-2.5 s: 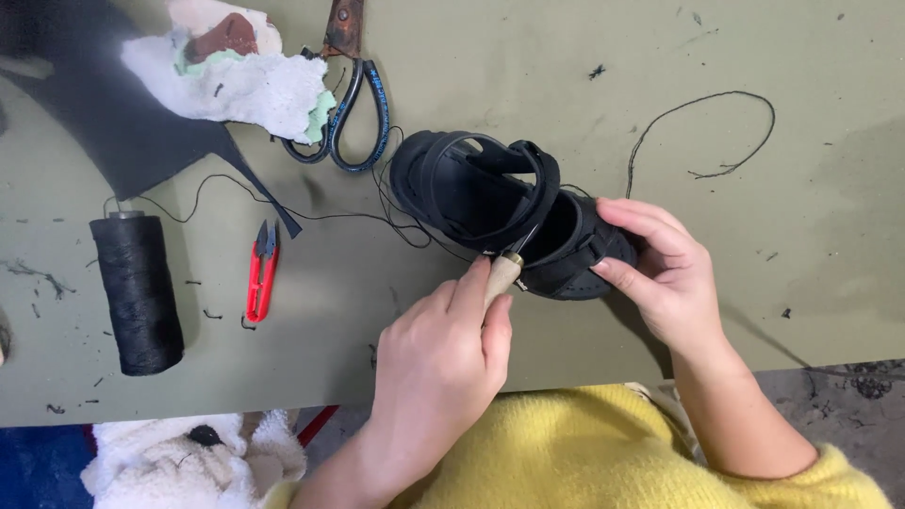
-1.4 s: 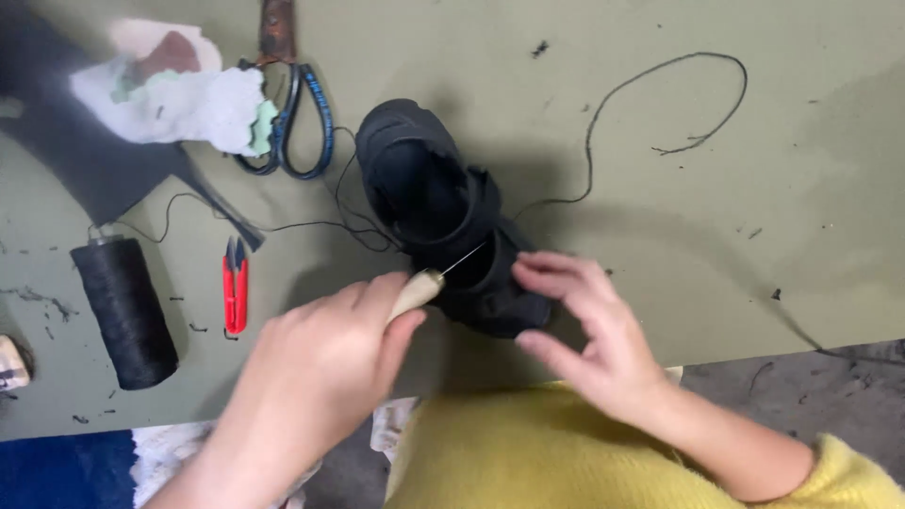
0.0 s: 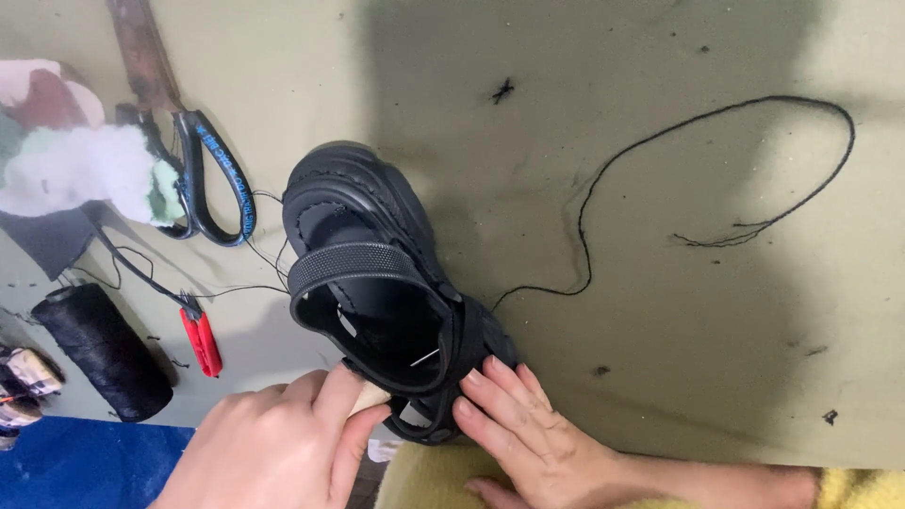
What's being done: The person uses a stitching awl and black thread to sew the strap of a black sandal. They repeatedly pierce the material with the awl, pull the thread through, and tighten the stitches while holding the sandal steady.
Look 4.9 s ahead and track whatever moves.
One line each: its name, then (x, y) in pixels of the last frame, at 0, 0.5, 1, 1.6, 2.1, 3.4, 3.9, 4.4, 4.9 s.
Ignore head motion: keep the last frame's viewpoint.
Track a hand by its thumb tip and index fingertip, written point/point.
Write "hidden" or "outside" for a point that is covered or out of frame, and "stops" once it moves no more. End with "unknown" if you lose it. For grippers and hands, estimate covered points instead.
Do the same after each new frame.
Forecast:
wooden-handled stitching awl: (373, 393) (377, 389) (377, 387) (381, 393) (396, 385) (400, 376) (398, 377) (376, 388) (384, 377)
left hand: (374, 410)/(344, 392) (379, 405)/(347, 395) (379, 405)/(352, 389) (390, 401)/(363, 406) (404, 391)/(376, 414) (407, 387)/(351, 384) (401, 397)/(367, 385) (353, 398)/(329, 452) (378, 407)/(332, 400)
right hand: (472, 476)/(464, 408) (476, 465)/(462, 407) (475, 458)/(456, 403) (475, 454)/(452, 402) (488, 446)/(449, 400) (512, 443)/(451, 393) (498, 450)/(457, 414) (444, 449)/(458, 403) (460, 434)/(463, 392)

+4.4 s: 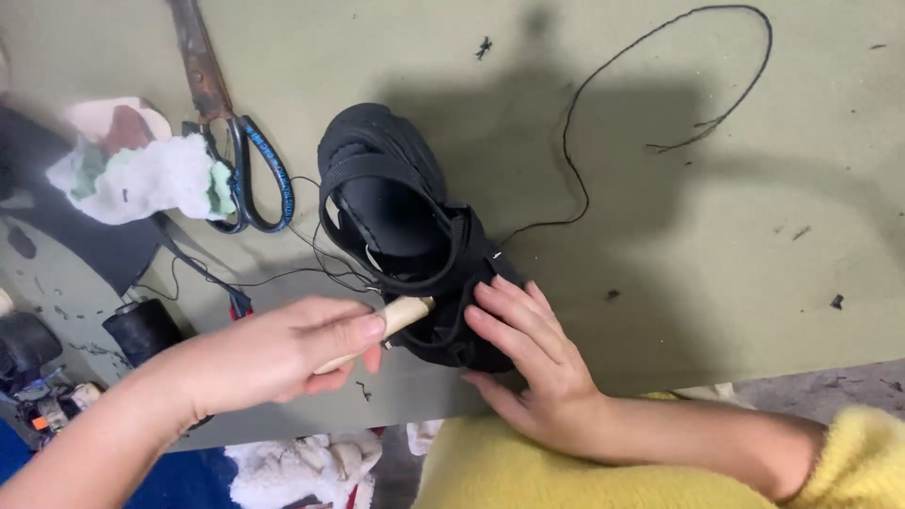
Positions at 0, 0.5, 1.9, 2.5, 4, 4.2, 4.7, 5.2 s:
black sandal: (417, 238) (422, 236) (380, 262) (350, 288) (381, 175) stops
wooden-handled stitching awl: (402, 314) (409, 316) (403, 291) (382, 324) (394, 233) stops
black thread: (639, 40) (639, 40) (639, 40) (639, 40) (545, 137) (557, 130) (608, 23) (571, 75)
left hand: (383, 319)/(367, 374) (405, 338)/(365, 338) (398, 337)/(375, 335) (374, 350)/(365, 340) (370, 259)/(390, 241) (371, 257)/(386, 230) stops
right hand: (468, 374)/(474, 317) (481, 358)/(477, 313) (481, 344)/(478, 259) (458, 378)/(452, 314) (475, 245)/(466, 221) (499, 232)/(497, 229) (587, 172)/(602, 186) (393, 259)/(437, 270)

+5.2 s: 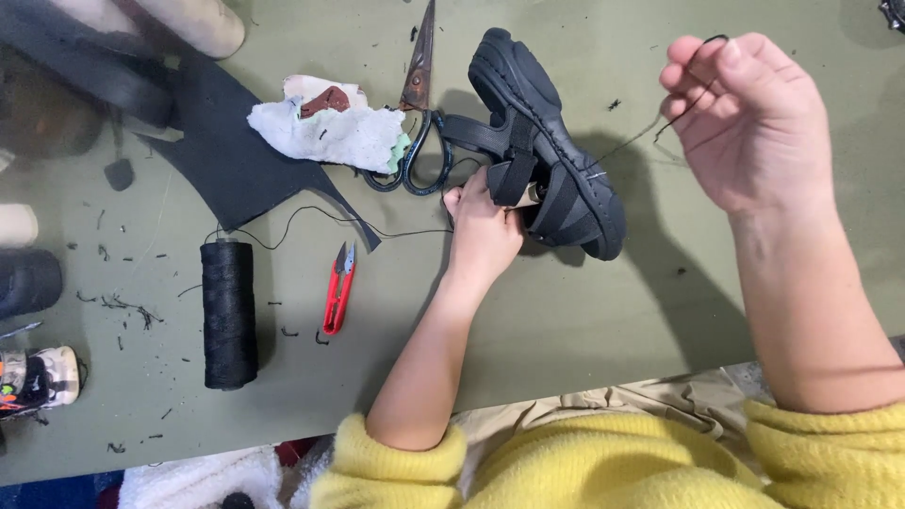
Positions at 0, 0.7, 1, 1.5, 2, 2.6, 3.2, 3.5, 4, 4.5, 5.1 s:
black sandal: (542, 148) (544, 147) (545, 148) (545, 148) (542, 148) (522, 161) (514, 158) (506, 154) (495, 175) (493, 178) (507, 169)
wooden-handled stitching awl: (527, 195) (531, 194) (531, 195) (531, 196) (526, 197) (536, 218) (537, 207) (536, 202) (539, 229) (537, 228) (546, 222)
black thread: (676, 110) (631, 169) (626, 162) (609, 166) (605, 162) (600, 146) (593, 128) (584, 123) (573, 138) (568, 138) (589, 132)
left hand: (498, 219)/(521, 196) (499, 219)/(520, 193) (499, 219)/(519, 193) (498, 220)/(515, 205) (501, 219)/(523, 194) (521, 245)/(544, 206) (531, 232)/(531, 220) (537, 231)/(525, 226) (544, 255)/(533, 219) (518, 243)/(517, 258) (540, 243)/(528, 234)
right hand: (716, 52)/(721, 73) (624, 162)/(650, 147) (615, 179)/(653, 161) (618, 187)/(636, 177) (622, 180)/(627, 183) (628, 187)/(608, 156) (592, 154)/(599, 155) (602, 126)/(614, 158) (601, 130)/(596, 154) (599, 123)/(590, 148) (582, 207)/(600, 160)

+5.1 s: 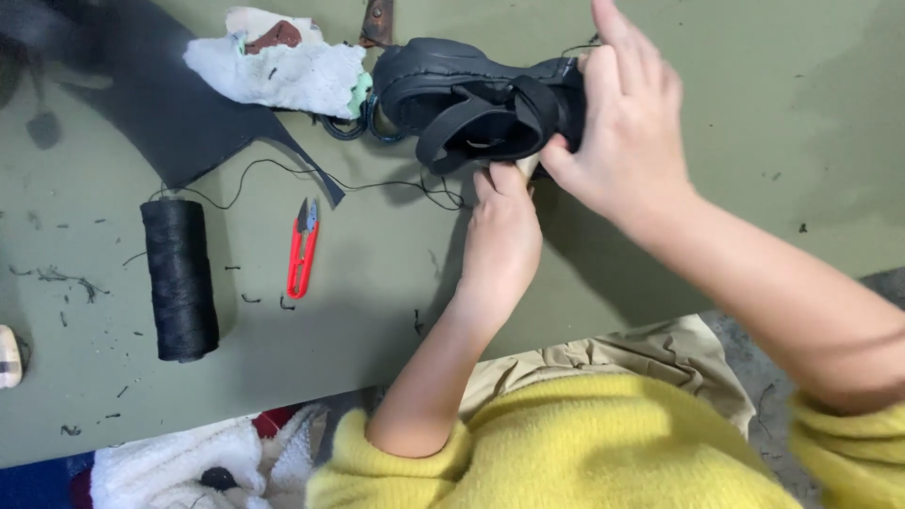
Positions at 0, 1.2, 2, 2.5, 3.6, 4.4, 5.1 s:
black sandal: (484, 102) (493, 104) (488, 102) (502, 93) (491, 100) (496, 98) (503, 108)
left hand: (521, 190)/(508, 181) (532, 197)/(511, 196) (528, 197)/(510, 196) (557, 172)/(546, 186) (526, 168)/(542, 194) (535, 181)/(535, 205) (530, 186)/(516, 197)
right hand: (566, 144)/(586, 87) (582, 121)/(597, 69) (573, 112)/(589, 61) (592, 116)/(602, 66) (571, 110)/(584, 53) (575, 110)/(626, 18) (584, 112)/(598, 74)

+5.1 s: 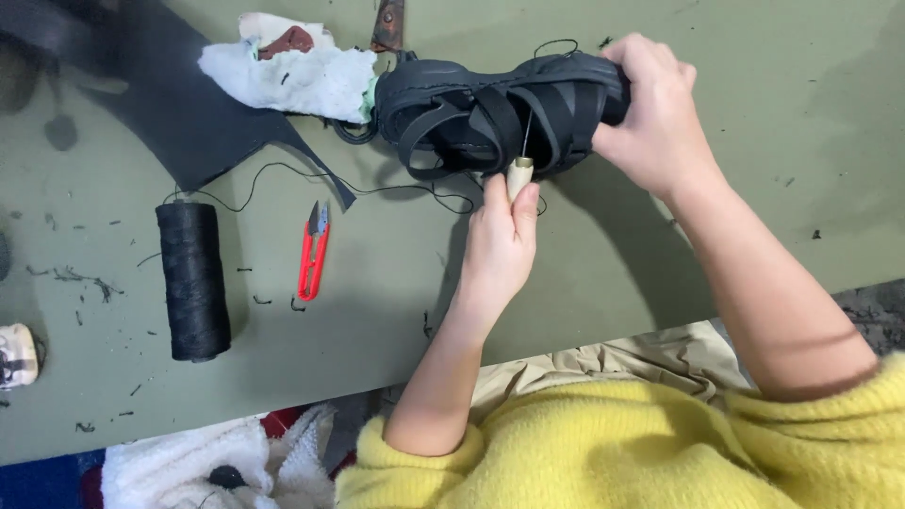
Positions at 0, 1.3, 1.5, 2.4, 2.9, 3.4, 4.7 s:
black sandal: (502, 113) (521, 81) stops
wooden-handled stitching awl: (519, 175) (525, 197) (529, 192) (541, 191) (535, 200) (544, 183) (545, 183)
left hand: (530, 190)/(516, 201) (540, 213)/(518, 220) (541, 206)/(525, 224) (551, 203)/(538, 228) (549, 211)/(535, 237) (556, 193)/(546, 220) (554, 191)/(548, 221)
right hand: (583, 117)/(597, 79) (591, 80)/(610, 85) (582, 82)/(628, 94) (591, 80)/(626, 90) (584, 76)/(630, 86) (606, 85)/(628, 86) (605, 86)/(628, 86)

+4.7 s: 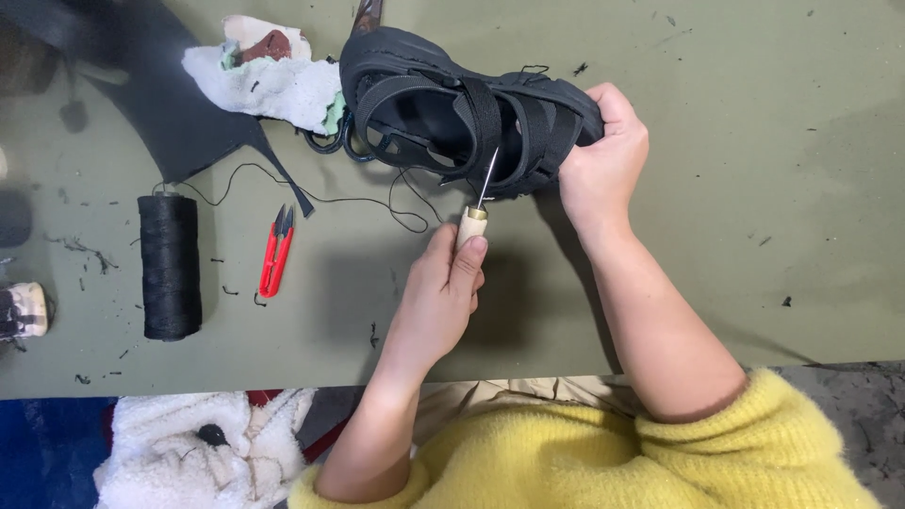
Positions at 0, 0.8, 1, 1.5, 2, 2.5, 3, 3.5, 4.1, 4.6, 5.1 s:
black sandal: (470, 113) (467, 119) (464, 126) stops
wooden-handled stitching awl: (472, 226) (469, 214) (465, 213) (462, 213) (460, 217) (457, 220) (454, 220) (454, 221) (459, 222) (453, 215) (455, 209)
left hand: (477, 236)/(475, 263) (476, 225)/(476, 248) (474, 222)/(466, 249) (474, 224)/(457, 237) (470, 228)/(450, 239) (465, 231)/(440, 241) (463, 234)/(438, 244) (463, 235)/(446, 241) (470, 238)/(453, 250) (463, 226)/(447, 228) (465, 221)/(450, 223)
right hand: (554, 127)/(575, 132) (554, 129)/(572, 133) (553, 132)/(571, 135) (530, 124)/(570, 132) stops

